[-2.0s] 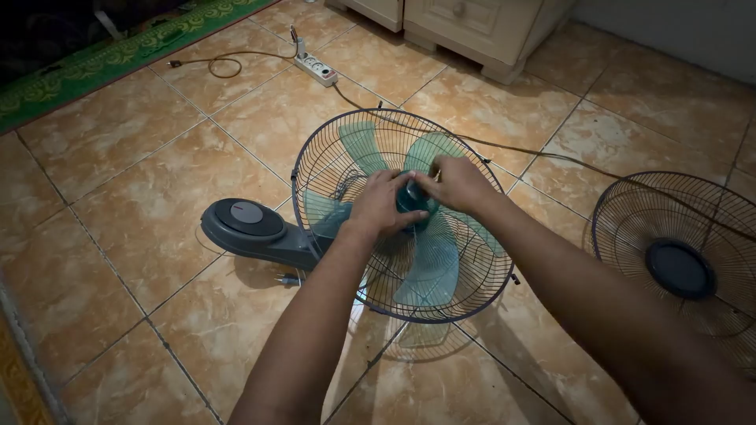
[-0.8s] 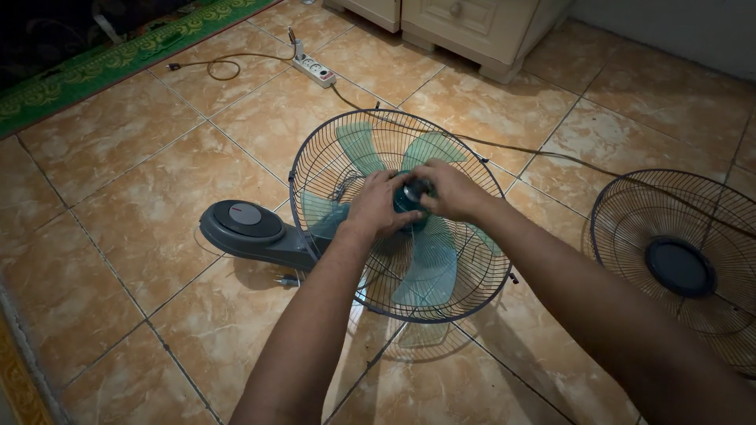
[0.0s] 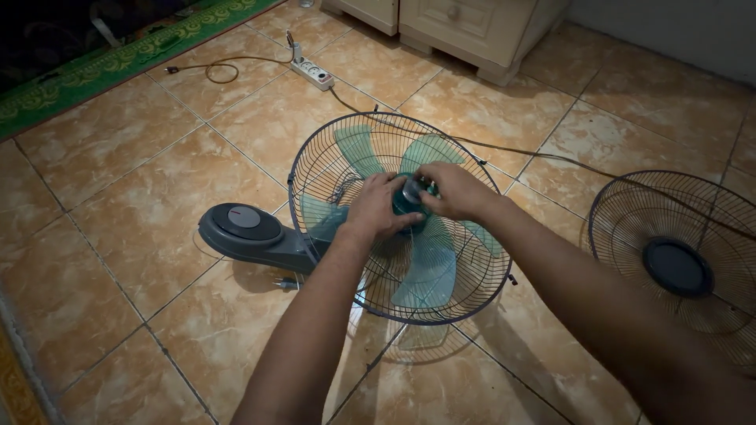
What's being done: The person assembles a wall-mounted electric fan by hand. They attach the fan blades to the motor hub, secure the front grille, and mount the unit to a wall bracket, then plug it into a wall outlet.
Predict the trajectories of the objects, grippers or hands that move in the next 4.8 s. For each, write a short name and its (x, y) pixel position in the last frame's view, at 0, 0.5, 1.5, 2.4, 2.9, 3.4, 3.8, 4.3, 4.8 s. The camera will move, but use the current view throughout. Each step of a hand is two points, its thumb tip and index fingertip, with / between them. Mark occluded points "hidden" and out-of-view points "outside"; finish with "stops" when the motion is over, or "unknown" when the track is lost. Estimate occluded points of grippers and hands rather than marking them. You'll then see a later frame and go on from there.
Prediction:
right hand: (416, 196)/(416, 179) (417, 199)/(417, 179) (414, 200)/(418, 180) (402, 184)/(432, 181) (413, 185)/(424, 165) (412, 186)/(425, 169) (414, 197)/(411, 174) (414, 198)/(411, 171) (407, 191)/(415, 165)

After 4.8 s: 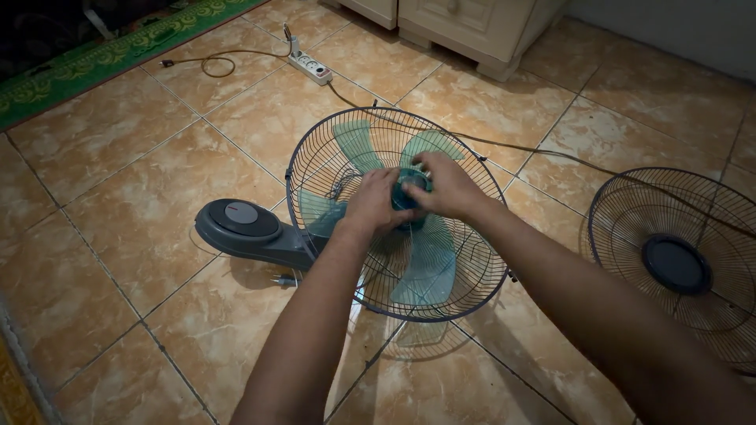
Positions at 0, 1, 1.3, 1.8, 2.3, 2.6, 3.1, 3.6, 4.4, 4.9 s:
right hand: (407, 190)/(415, 163) (408, 185)/(421, 166) (416, 196)/(412, 179) (418, 201)/(407, 178) (417, 206)/(410, 187) (413, 191)/(422, 180) (413, 191)/(422, 179) (413, 192)/(422, 181) (409, 191)/(426, 174) (410, 184)/(432, 179)

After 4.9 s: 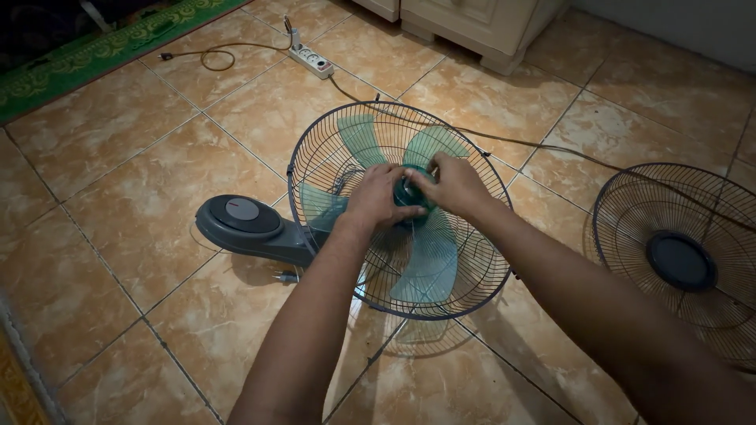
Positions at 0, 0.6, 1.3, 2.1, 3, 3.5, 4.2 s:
left hand: (422, 216)/(403, 169) (423, 215)/(404, 169) (422, 216)/(405, 171) (422, 224)/(392, 149) (415, 228)/(397, 165) (428, 226)/(396, 166) (438, 239)/(395, 166)
right hand: (412, 180)/(434, 175) (416, 191)/(424, 178) (412, 190)/(430, 184) (409, 182)/(427, 187) (411, 179)/(434, 192) (408, 176)/(431, 189) (411, 171)/(432, 186)

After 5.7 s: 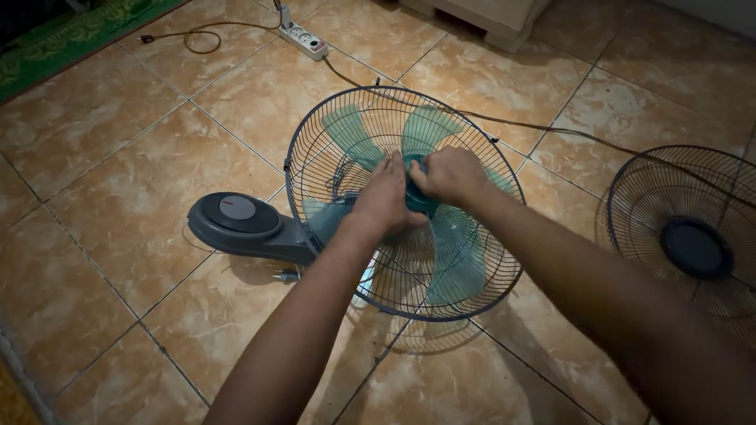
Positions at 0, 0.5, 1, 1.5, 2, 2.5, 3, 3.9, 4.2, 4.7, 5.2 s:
round wire front grille with logo disc: (696, 248) (696, 248) (696, 248) (696, 248) (696, 248) (696, 248) (696, 248) (660, 263) (673, 215) (589, 95) (502, 34)
translucent teal fan blades: (415, 196) (414, 197) (419, 198) (426, 207) (434, 209) stops
small grey blade cap nut: (422, 170) (422, 171) (425, 174) (441, 190) stops
left hand: (423, 225)/(395, 152) (431, 226)/(395, 157) (426, 226)/(400, 155) (424, 213)/(394, 166) (425, 208)/(395, 165) (506, 177)/(468, 134) (587, 229)/(560, 186) (588, 253)/(580, 239) (594, 219)/(581, 197) (481, 128)/(471, 106) (367, 64)/(361, 55)
right hand: (414, 167)/(434, 179) (412, 165)/(436, 182) (410, 172)/(436, 184) (431, 199)/(449, 158) (437, 201)/(450, 172) (529, 173)/(549, 143) (626, 244)/(662, 219) (738, 349)/outside (746, 303)/outside (670, 232)/(722, 167) (604, 168)/(627, 145)

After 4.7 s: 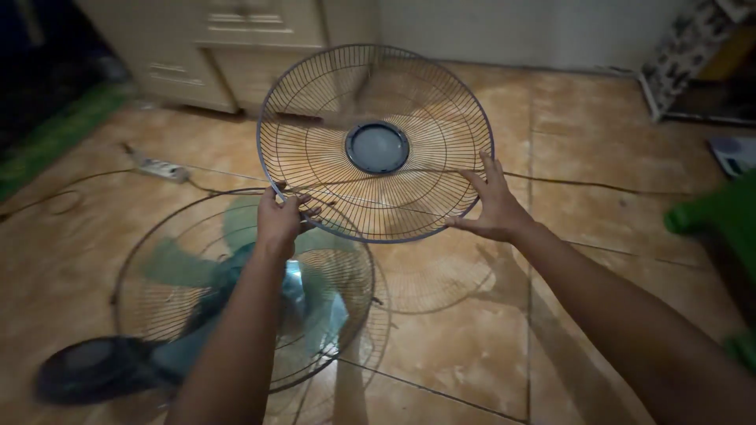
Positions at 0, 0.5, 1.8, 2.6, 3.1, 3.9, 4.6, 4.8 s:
round wire front grille with logo disc: (377, 146) (276, 133) (247, 76) (303, 113) (315, 162) (302, 220) (297, 246) (299, 249)
left hand: (296, 197)/(288, 183) (164, 188)/(165, 181) (109, 194)/(129, 190) (192, 192)/(192, 203) (226, 209)/(213, 226) (135, 290)/(173, 302) (181, 350)/(187, 337) (199, 348)/(186, 333)
right hand: (448, 224)/(462, 170) (369, 200)/(371, 182) (391, 96)/(386, 119) (412, 99)/(401, 125) (428, 142)/(424, 154) (382, 169)/(405, 194) (372, 193)/(393, 216) (375, 196)/(392, 220)

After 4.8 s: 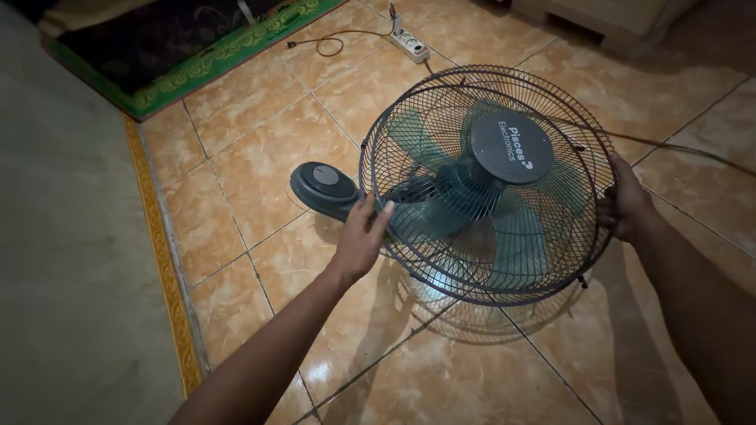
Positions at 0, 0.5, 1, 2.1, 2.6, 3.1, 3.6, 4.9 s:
left hand: (388, 211)/(378, 193) (377, 168)/(357, 169) (377, 142)/(367, 128) (374, 150)/(372, 135) (371, 148)/(374, 135) (369, 148)/(371, 134) stops
right hand: (615, 154)/(616, 191) (618, 162)/(615, 199) (632, 169)/(631, 208) (625, 183)/(618, 221) (622, 185)/(613, 221) (618, 181)/(598, 210) (625, 188)/(617, 216) (603, 186)/(597, 230)

